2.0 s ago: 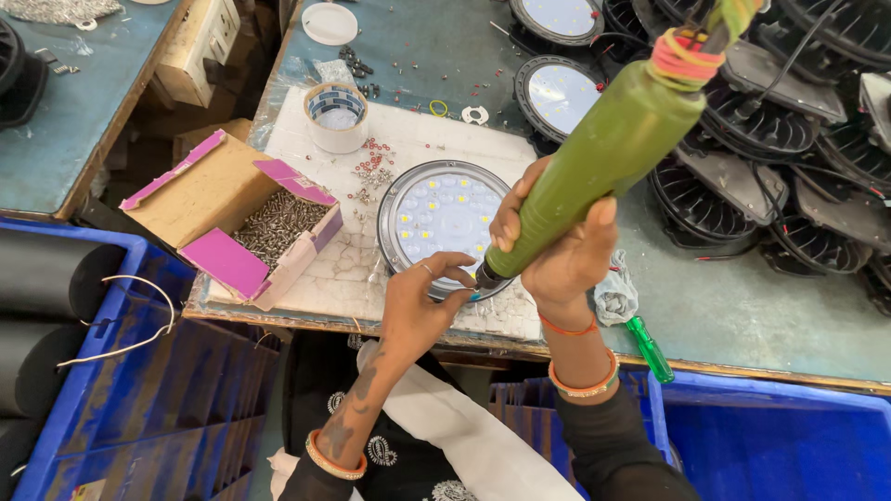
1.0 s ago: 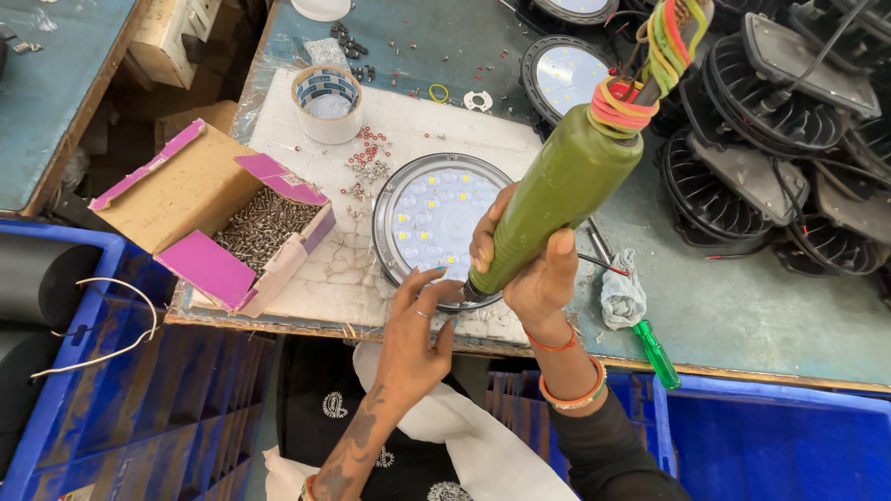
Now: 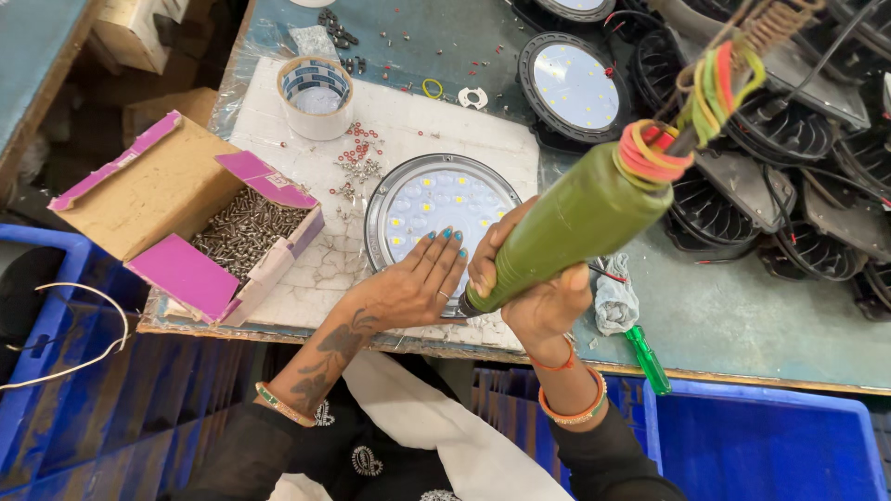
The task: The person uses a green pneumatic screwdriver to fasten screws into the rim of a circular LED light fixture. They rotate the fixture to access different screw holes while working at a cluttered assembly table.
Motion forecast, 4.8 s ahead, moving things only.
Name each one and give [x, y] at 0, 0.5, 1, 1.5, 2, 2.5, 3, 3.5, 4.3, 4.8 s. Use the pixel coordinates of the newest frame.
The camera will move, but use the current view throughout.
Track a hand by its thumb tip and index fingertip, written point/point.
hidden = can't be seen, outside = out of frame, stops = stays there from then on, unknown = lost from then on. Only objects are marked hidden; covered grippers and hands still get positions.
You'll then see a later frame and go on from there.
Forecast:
green pneumatic screwdriver: [574, 223] [594, 229] [605, 252] [598, 223] [602, 233] [604, 249] [597, 230] [603, 227] [621, 238] [597, 199]
left hand: [442, 290]/[455, 253] [445, 296]/[453, 254] [468, 313]/[456, 257] [474, 320]/[456, 253] [473, 312]/[463, 258] [469, 315]/[456, 256] [477, 321]/[455, 253] [477, 321]/[456, 252] [459, 291]/[458, 246] [460, 289]/[461, 246]
right hand: [590, 270]/[503, 241] [607, 278]/[514, 249] [615, 296]/[526, 257] [622, 278]/[532, 250] [634, 284]/[548, 254] [635, 301]/[534, 258] [630, 282]/[532, 243] [643, 276]/[533, 247] [662, 269]/[545, 249] [608, 241]/[521, 226]

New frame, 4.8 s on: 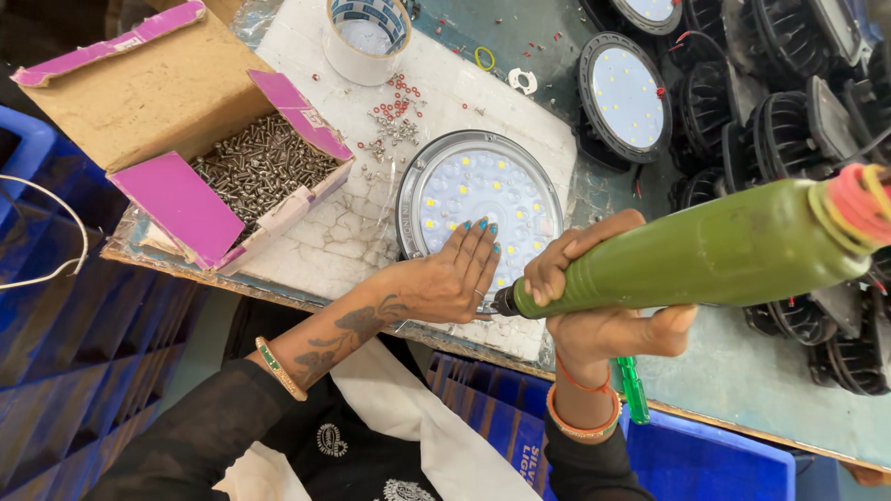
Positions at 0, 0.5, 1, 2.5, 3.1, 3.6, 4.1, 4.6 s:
green pneumatic screwdriver: [696, 256] [705, 262] [683, 275] [864, 288] [882, 301] [693, 178] [607, 153] [606, 157]
round LED light fixture: [480, 217] [478, 213] [479, 223] [478, 242] [484, 242] [496, 261] stops
left hand: [472, 288]/[487, 244] [470, 291]/[484, 241] [480, 310]/[484, 247] [445, 327]/[481, 269] [451, 270]/[406, 219] [435, 267]/[420, 240] [443, 269]/[431, 253] [443, 271]/[435, 242]
right hand: [708, 311]/[584, 253] [736, 312]/[596, 257] [714, 336]/[587, 269] outside/[750, 290] outside/[732, 295] [740, 243]/[594, 179] [656, 208]/[528, 160] [653, 215]/[524, 164]

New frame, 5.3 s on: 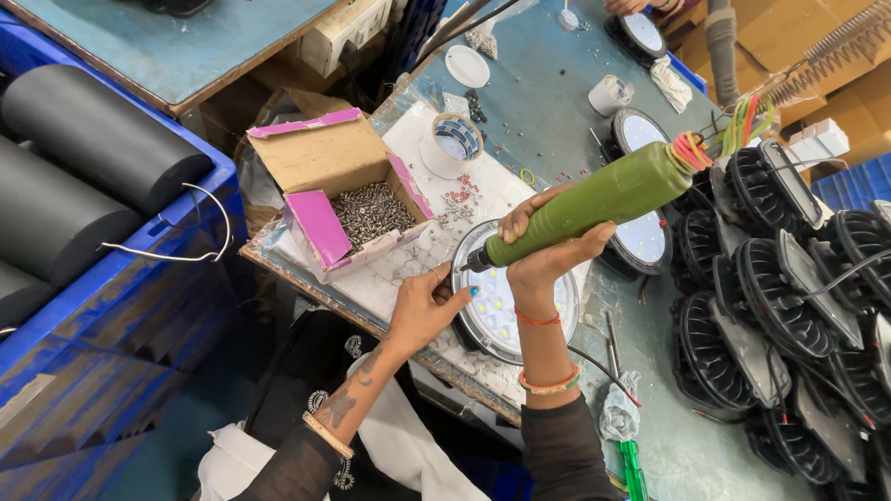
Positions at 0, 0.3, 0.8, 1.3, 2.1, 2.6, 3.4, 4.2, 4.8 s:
green pneumatic screwdriver: [592, 203] [587, 200] [584, 200] [585, 201] [699, 235] [713, 260] [741, 281] [741, 267] [720, 264]
round LED light fixture: [514, 289] [513, 289] [516, 290] [516, 290] [512, 292] [508, 285] [494, 268] [498, 266] [507, 259]
left hand: [469, 293]/[463, 274] [471, 293]/[462, 275] [474, 293]/[457, 289] [474, 295]/[464, 284] [472, 293]/[458, 255] [473, 291]/[441, 245] [430, 307]/[479, 275] [460, 339]/[494, 306] [469, 343]/[489, 315]
right hand: [621, 235]/[543, 206] [615, 234]/[537, 206] [609, 230]/[535, 207] [614, 232]/[539, 208] [735, 275]/[639, 241] [750, 300]/[653, 266] [775, 318]/[672, 284] [766, 311]/[665, 265] [751, 317]/[662, 279]

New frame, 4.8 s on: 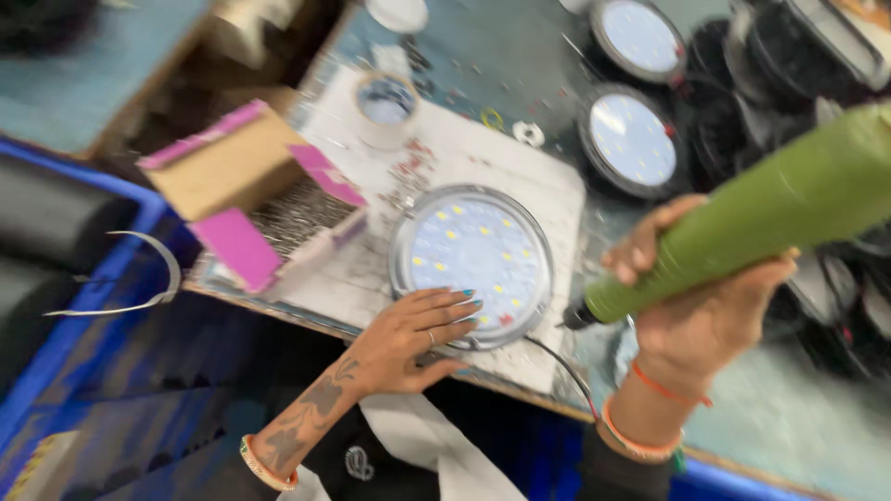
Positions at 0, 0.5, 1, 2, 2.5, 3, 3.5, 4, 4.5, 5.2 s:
green pneumatic screwdriver: [745, 216] [745, 230] [754, 249] [750, 210] [725, 220] [684, 238] [626, 261] [618, 255] [610, 249] [606, 242]
left hand: [460, 362]/[474, 327] [301, 207]/[313, 202] [316, 210]/[317, 209] [470, 362]/[475, 352] [478, 359]/[480, 339] [487, 351]/[496, 315] [471, 368]/[480, 320] [474, 364]/[474, 331] [479, 364]/[466, 320] [486, 347]/[472, 308]
right hand: [799, 286]/[670, 246] [795, 290]/[668, 255] [819, 299]/[681, 263] [863, 263]/[633, 248] [824, 281]/[619, 253] [755, 289]/[601, 252] [662, 304]/[557, 258] [656, 303]/[552, 252] [640, 294]/[545, 248] [639, 289]/[545, 248]

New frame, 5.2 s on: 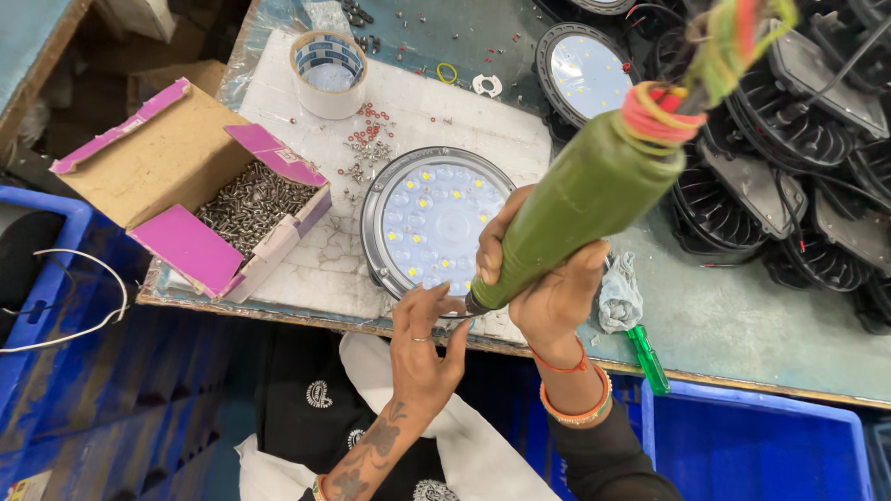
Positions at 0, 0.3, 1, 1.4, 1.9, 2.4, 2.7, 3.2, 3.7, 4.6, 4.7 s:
green pneumatic screwdriver: [578, 205] [590, 191] [664, 183] [653, 181] [673, 192] [657, 200] [660, 200] [605, 202] [604, 209] stops
left hand: [464, 321]/[443, 284] [462, 314]/[433, 273] [438, 319]/[452, 297] [441, 324]/[461, 303] [437, 322]/[460, 304] [447, 319]/[466, 305] [447, 314]/[459, 303] [454, 316]/[454, 306] [454, 320]/[455, 308] [465, 327]/[458, 310] [465, 326]/[458, 310]
right hand: [618, 257]/[512, 216] [630, 243]/[513, 214] [732, 229]/[571, 207] [717, 235]/[560, 212] [711, 261]/[570, 218] [701, 271]/[558, 232] [707, 269]/[563, 222] [658, 260]/[530, 220] [654, 266]/[525, 226] [663, 263]/[531, 234] [661, 263]/[529, 236]

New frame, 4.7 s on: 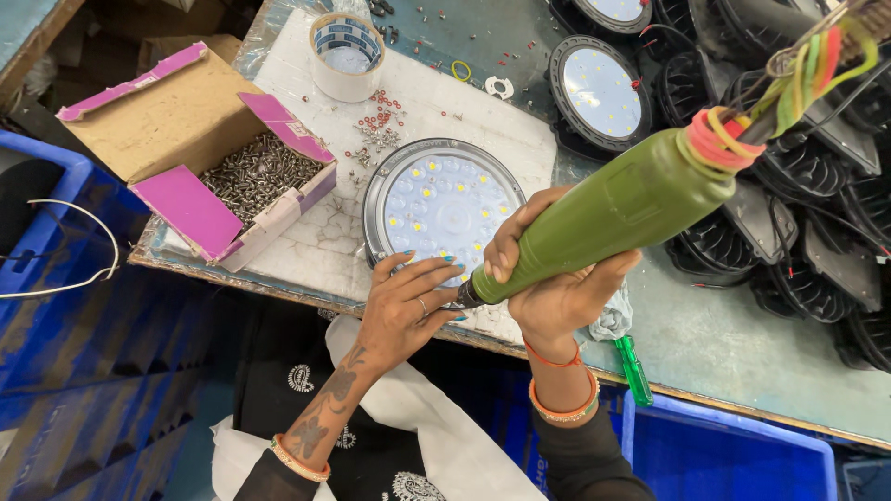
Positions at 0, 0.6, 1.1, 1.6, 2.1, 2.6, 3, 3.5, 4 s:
green pneumatic screwdriver: [603, 213] [694, 224] [686, 205] [684, 222] [721, 202] [726, 199] [707, 193] [666, 191] [642, 190]
small metal screw: hidden hidden hidden hidden hidden hidden [466, 278] [472, 298] hidden
left hand: [458, 316]/[453, 299] [449, 318]/[456, 291] [342, 332]/[353, 340] [341, 353]/[336, 339] [386, 360]/[395, 348] [457, 252]/[464, 243] [448, 282]/[463, 267] [468, 303]/[459, 260] [460, 304]/[462, 252]
right hand: [655, 262]/[531, 228] [751, 279]/[606, 231] [773, 266]/[618, 229] [794, 288]/[631, 239] [801, 263]/[633, 226] [786, 262]/[626, 218] [776, 258]/[610, 211] [728, 258]/[575, 207] [692, 247]/[560, 199]

